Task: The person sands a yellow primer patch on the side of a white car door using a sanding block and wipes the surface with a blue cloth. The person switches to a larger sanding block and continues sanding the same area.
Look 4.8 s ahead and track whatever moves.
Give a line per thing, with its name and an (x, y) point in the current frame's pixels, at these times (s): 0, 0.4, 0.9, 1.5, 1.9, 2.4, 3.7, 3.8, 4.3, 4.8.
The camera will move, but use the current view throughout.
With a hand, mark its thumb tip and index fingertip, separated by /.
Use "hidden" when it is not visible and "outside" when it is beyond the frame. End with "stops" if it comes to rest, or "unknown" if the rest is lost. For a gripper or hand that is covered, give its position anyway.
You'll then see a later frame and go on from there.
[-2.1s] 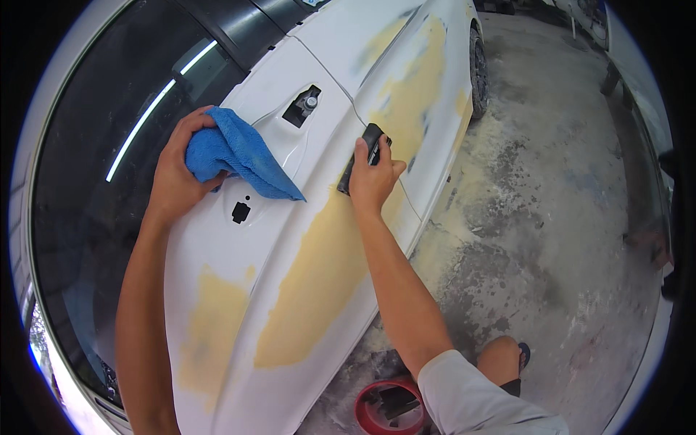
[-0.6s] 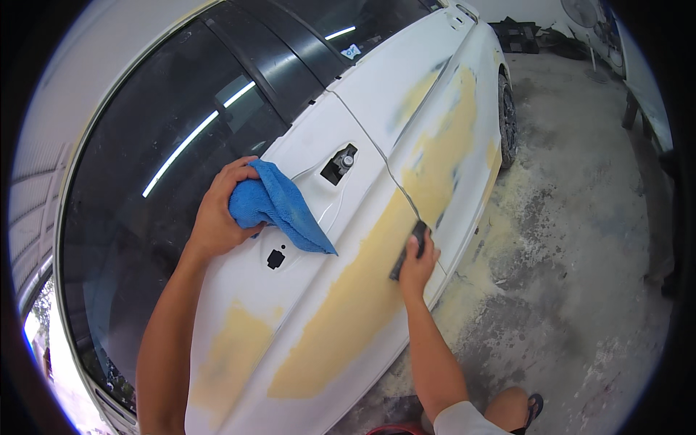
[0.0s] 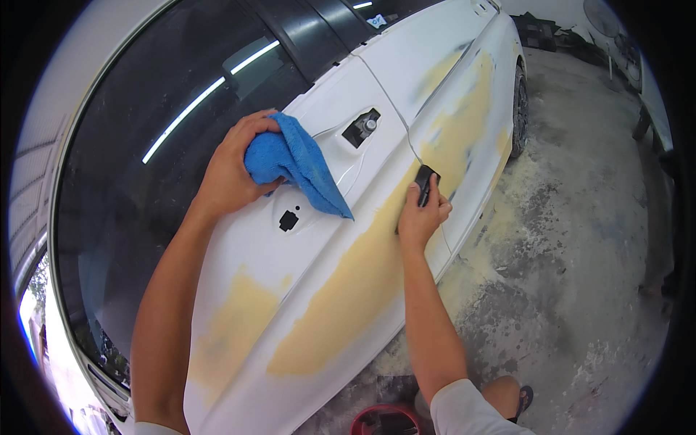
blue cloth: (289, 159) (291, 160) (294, 160) (296, 156) (291, 159) (293, 161) (301, 152) (303, 151) (312, 144) (300, 152)
small black sanding block: (423, 189) (428, 185) (430, 186) (396, 234) (428, 183) (423, 192) (298, 352) (332, 322) (337, 340) (364, 319)
left hand: (277, 184)/(280, 131) (283, 182)/(282, 130) (279, 182)/(283, 129) (287, 179)/(287, 129) (285, 183)/(284, 130) (279, 183)/(281, 130) (294, 173)/(293, 122) (295, 171)/(294, 121) (305, 165)/(302, 115) (292, 172)/(288, 119)
right hand: (406, 210)/(426, 198) (407, 201)/(427, 188) (408, 200)/(438, 192) (371, 245)/(401, 233) (404, 198)/(429, 187) (401, 210)/(424, 200) (297, 341)/(328, 324) (326, 318)/(355, 299) (337, 327)/(366, 309) (359, 311)/(387, 287)

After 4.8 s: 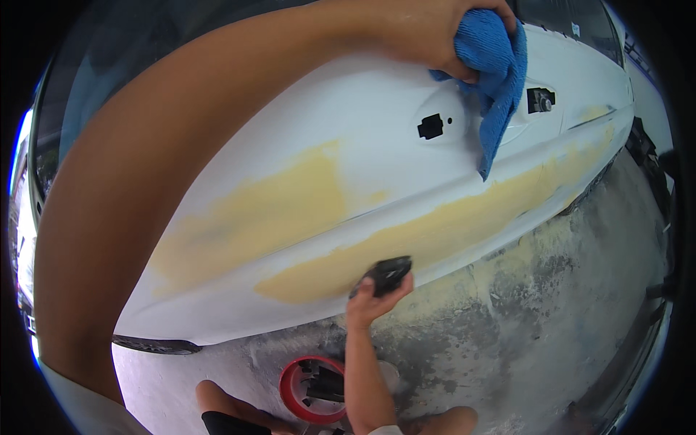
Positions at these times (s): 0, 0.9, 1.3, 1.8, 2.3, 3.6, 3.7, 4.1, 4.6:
blue cloth: (493, 67) (463, 63) (458, 59) (449, 63) (442, 62) (438, 64) (438, 62) (441, 64) (456, 63)
small black sanding block: (386, 275) (391, 271) (364, 282) (392, 267) (437, 242) (354, 273) (437, 234) (344, 277) (361, 270)
left hand: (465, 79)/(506, 30) (423, 69)/(482, 30) (423, 71)/(476, 25) (413, 66)/(469, 19) (406, 64)/(464, 16) (398, 64)/(462, 19) (398, 63)/(461, 18) (405, 67)/(466, 21) (421, 70)/(479, 25)
right hand: (390, 264)/(427, 256) (406, 259)/(430, 258) (380, 270)/(409, 266) (401, 257)/(423, 257) (427, 246)/(453, 247) (347, 270)/(387, 258) (418, 243)/(449, 237) (339, 274)/(378, 265) (358, 270)/(392, 264)

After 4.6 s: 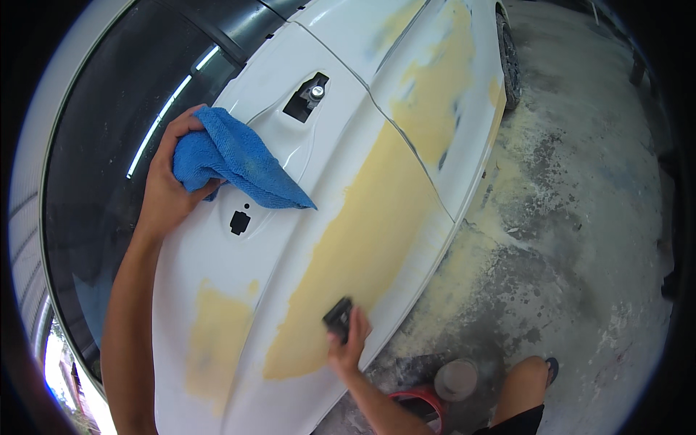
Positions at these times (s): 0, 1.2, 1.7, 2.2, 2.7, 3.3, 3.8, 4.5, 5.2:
blue cloth: (231, 158) (307, 322) (376, 136) (276, 322) (305, 372) (439, 422) (411, 424) (407, 433) hidden
small black sanding block: (339, 319) (500, 281) (547, 241) (497, 270) (453, 408) (452, 414) (427, 410) (428, 409) hidden
left hand: (223, 182)/(209, 125) (294, 345)/(304, 325) (384, 169)/(400, 164) (303, 335)/(306, 327) (324, 380)/(322, 372) (412, 418)/(419, 416) (384, 422)/(390, 429) (392, 425)/(398, 431) (399, 377)/(410, 379)
right hand: (336, 321)/(363, 297) (492, 299)/(504, 266) (540, 238)/(548, 223) (490, 265)/(495, 250) (452, 417)/(448, 398) (446, 423)/(455, 404) (428, 423)/(433, 419) (429, 424)/(435, 407) unknown

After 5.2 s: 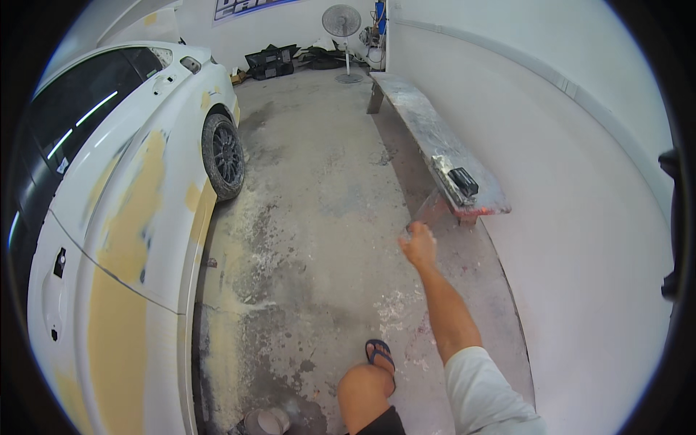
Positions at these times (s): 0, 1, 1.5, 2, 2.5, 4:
blue cloth: hidden outside (207, 432) outside outside outside
long black sanding block: (448, 181) (448, 181) (199, 307) outside outside outside
worn grey sandpaper sheet: (446, 179) (446, 179) (194, 309) outside outside outside
left hand: outside outside (173, 419)/(179, 418) outside outside outside
right hand: (400, 241)/(412, 230) (468, 200)/(477, 189) (243, 335)/(235, 306) outside outside outside

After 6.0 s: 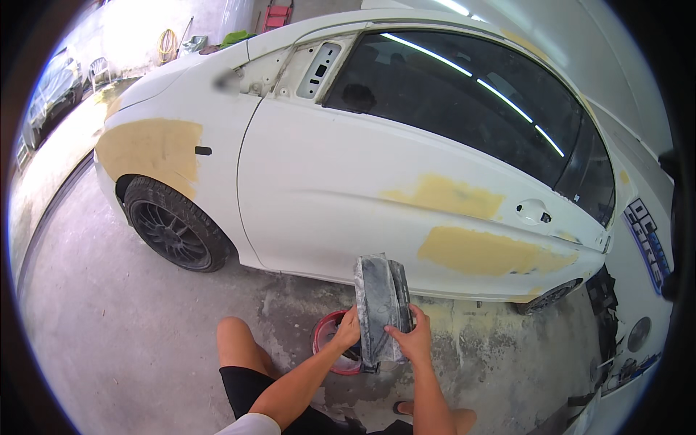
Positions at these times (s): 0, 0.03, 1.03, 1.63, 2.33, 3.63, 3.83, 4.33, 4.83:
blue cloth: (352, 344) (352, 344) (352, 344) (352, 344) (352, 344) (352, 344) (366, 351) (391, 364) (360, 370)
long black sanding block: (399, 304) (400, 304) (411, 312) hidden hidden hidden hidden (331, 321) (315, 329)
worn grey sandpaper sheet: (377, 308) (378, 308) (373, 298) (403, 313) (409, 320) (392, 302) (405, 302) (333, 317) (319, 328)
left hand: (359, 309)/(366, 303) (358, 309)/(367, 304) (365, 283)/(367, 297) (399, 299)/(393, 297) (405, 310)/(392, 310) (384, 320)/(392, 290) (400, 313)/(406, 287) (321, 304)/(331, 313) (315, 316)/(315, 328)
right hand: (387, 329)/(412, 306) (387, 330)/(413, 306) (409, 318)/(409, 313) (418, 324)/(403, 317) (420, 338)/(399, 326) (427, 308)/(400, 304) (420, 319)/(394, 308) (402, 353)/(399, 352) (365, 361)/(371, 355)

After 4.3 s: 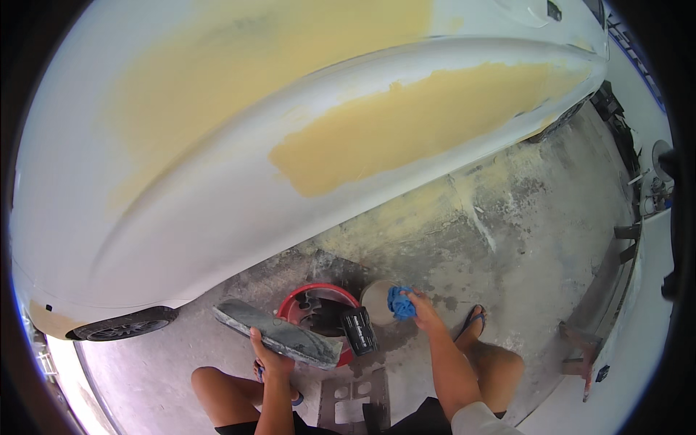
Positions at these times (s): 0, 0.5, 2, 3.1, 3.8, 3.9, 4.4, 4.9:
blue cloth: (401, 303) (377, 310) outside outside outside outside outside outside
long black sanding block: (277, 336) (277, 339) (442, 114) (514, 88) (352, 165) (444, 122) (502, 100) (516, 96)
worn grey sandpaper sheet: (277, 330) (280, 335) (431, 100) (505, 74) (348, 153) (437, 109) (495, 86) (509, 82)
left hand: (248, 332)/(275, 320) (264, 329)/(279, 331) (446, 93)/(424, 136) (493, 75)/(479, 111) (334, 148)/(306, 206) (430, 104)/(407, 154) (489, 85)/(481, 115) (491, 87)/(480, 118)
right hand: (405, 293)/(403, 286) (371, 309)/(377, 294) outside outside outside outside outside outside

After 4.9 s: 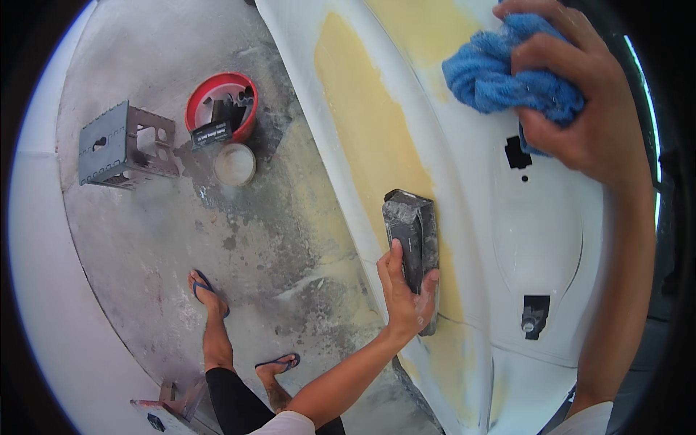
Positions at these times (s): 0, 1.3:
long black sanding block: (412, 256) (428, 264)
worn grey sandpaper sheet: (428, 248) (444, 258)
left hand: (421, 226)/(377, 192) (442, 266)/(407, 235)

